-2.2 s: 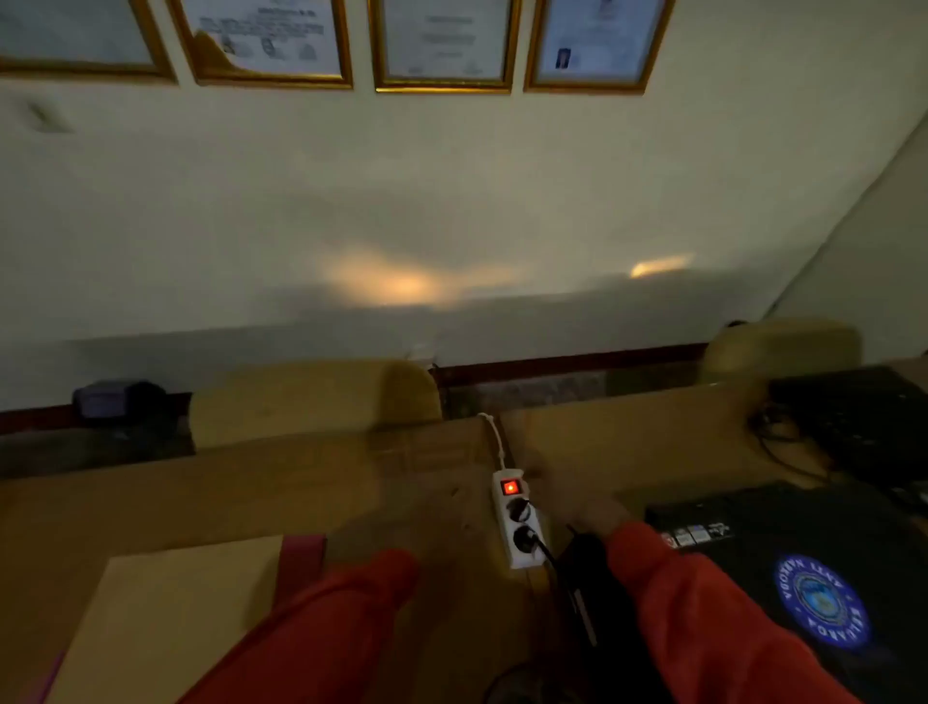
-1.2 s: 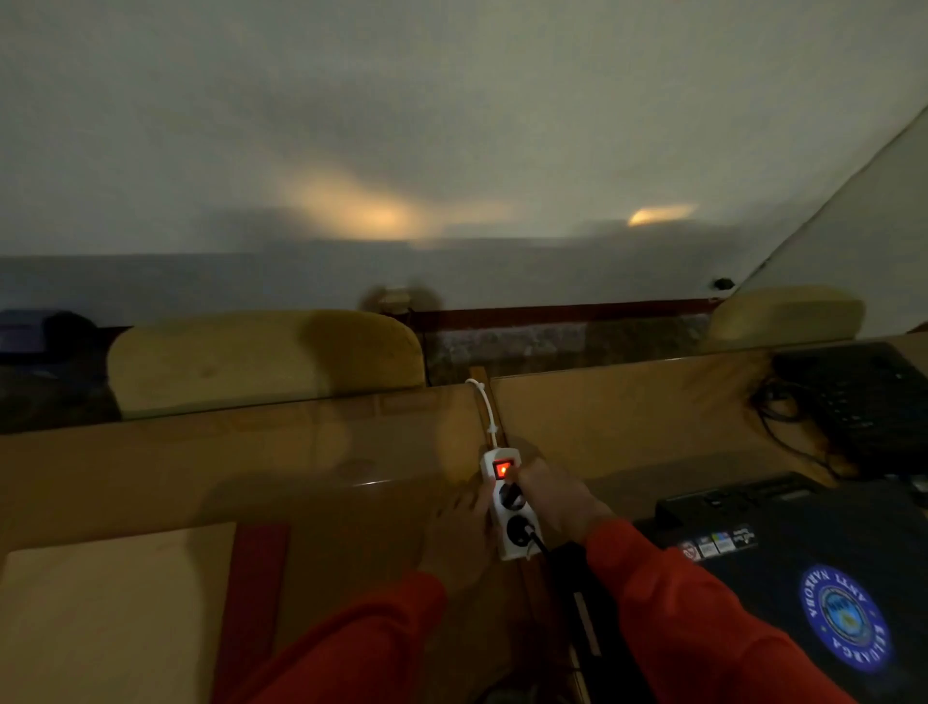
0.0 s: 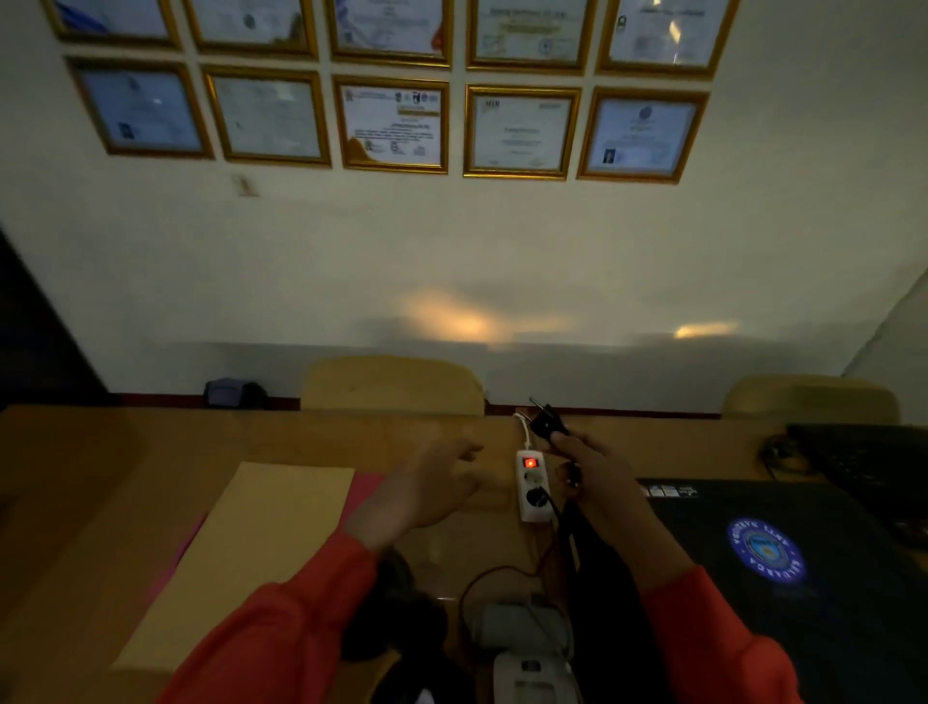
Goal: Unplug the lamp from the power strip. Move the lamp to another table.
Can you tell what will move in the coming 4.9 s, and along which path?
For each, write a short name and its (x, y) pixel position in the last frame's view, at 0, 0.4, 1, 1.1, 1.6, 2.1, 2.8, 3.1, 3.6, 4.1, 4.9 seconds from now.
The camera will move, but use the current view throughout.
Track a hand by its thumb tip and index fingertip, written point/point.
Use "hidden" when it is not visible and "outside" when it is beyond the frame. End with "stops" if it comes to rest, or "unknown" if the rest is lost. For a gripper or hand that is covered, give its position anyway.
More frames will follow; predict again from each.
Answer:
black desk lamp: (409, 642) (409, 642) (418, 610) (417, 608) (395, 626) (235, 653) outside outside hidden hidden hidden
black lamp plug with cord: (547, 422) (547, 552) (534, 670) (542, 659) (561, 643) (432, 620) outside hidden hidden hidden hidden
left hand: (482, 470)/(481, 436) (467, 617)/(462, 563) outside/(429, 670) (458, 669)/(458, 650) (417, 644)/(438, 630) outside unknown
right hand: (550, 439)/(545, 438) (542, 576)/(538, 569) (536, 687)/(529, 689) (545, 682)/(537, 676) (571, 660)/(552, 667) (442, 625)/(431, 658) outside unknown

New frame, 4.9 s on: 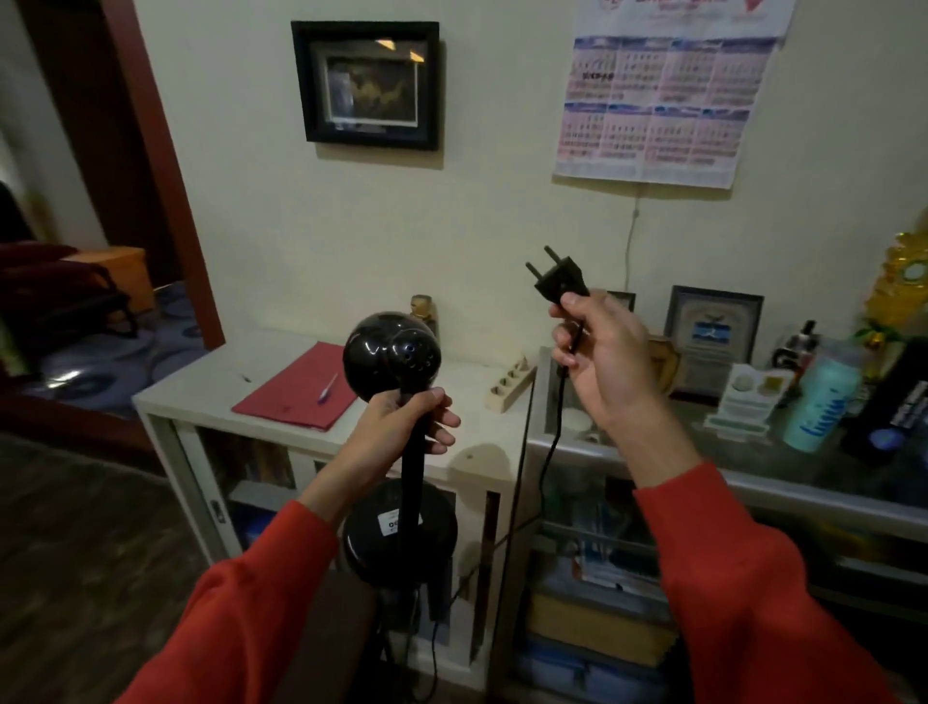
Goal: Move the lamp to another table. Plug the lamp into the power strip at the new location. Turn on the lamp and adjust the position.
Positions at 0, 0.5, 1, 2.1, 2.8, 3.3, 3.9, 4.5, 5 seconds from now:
black desk lamp: (409, 447) (431, 353) (443, 343) (443, 349) stops
black lamp plug with cord: (560, 282) (527, 231) (517, 268) (507, 358) (500, 387) stops
left hand: (440, 392)/(452, 405) (450, 311)/(459, 319) (458, 312)/(466, 316) (464, 400)/(466, 386) (488, 425)/(487, 408) (488, 426)/(486, 409) (479, 415)/(483, 412) (420, 409)/(419, 386) (428, 401)/(430, 392)
right hand: (563, 299)/(564, 298) (528, 243)/(529, 240) (518, 271)/(517, 269) (504, 351)/(506, 348) (494, 380)/(499, 377) (493, 381)/(499, 381) (494, 378)/(500, 382) (417, 442)/(418, 443) (471, 374)/(471, 379)

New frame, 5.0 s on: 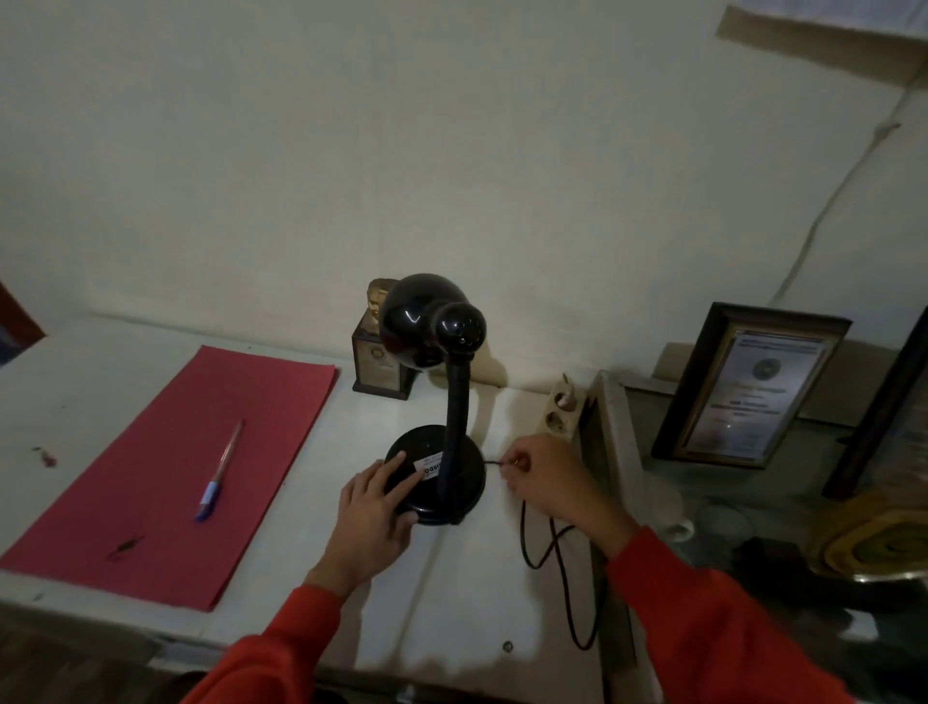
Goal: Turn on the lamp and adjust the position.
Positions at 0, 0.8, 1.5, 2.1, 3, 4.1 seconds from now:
black desk lamp: (452, 402) (476, 366) (469, 345) stops
left hand: (417, 511)/(417, 473) (473, 473)/(441, 432) (486, 435)/(435, 390) (492, 418)/(433, 392) (462, 442)/(431, 406) (451, 435)/(429, 392)
right hand: (500, 464)/(499, 469) (532, 397)/(534, 384) (482, 384)/(487, 379) (481, 370)/(486, 372) (496, 430)/(497, 401) (491, 428)/(484, 394)

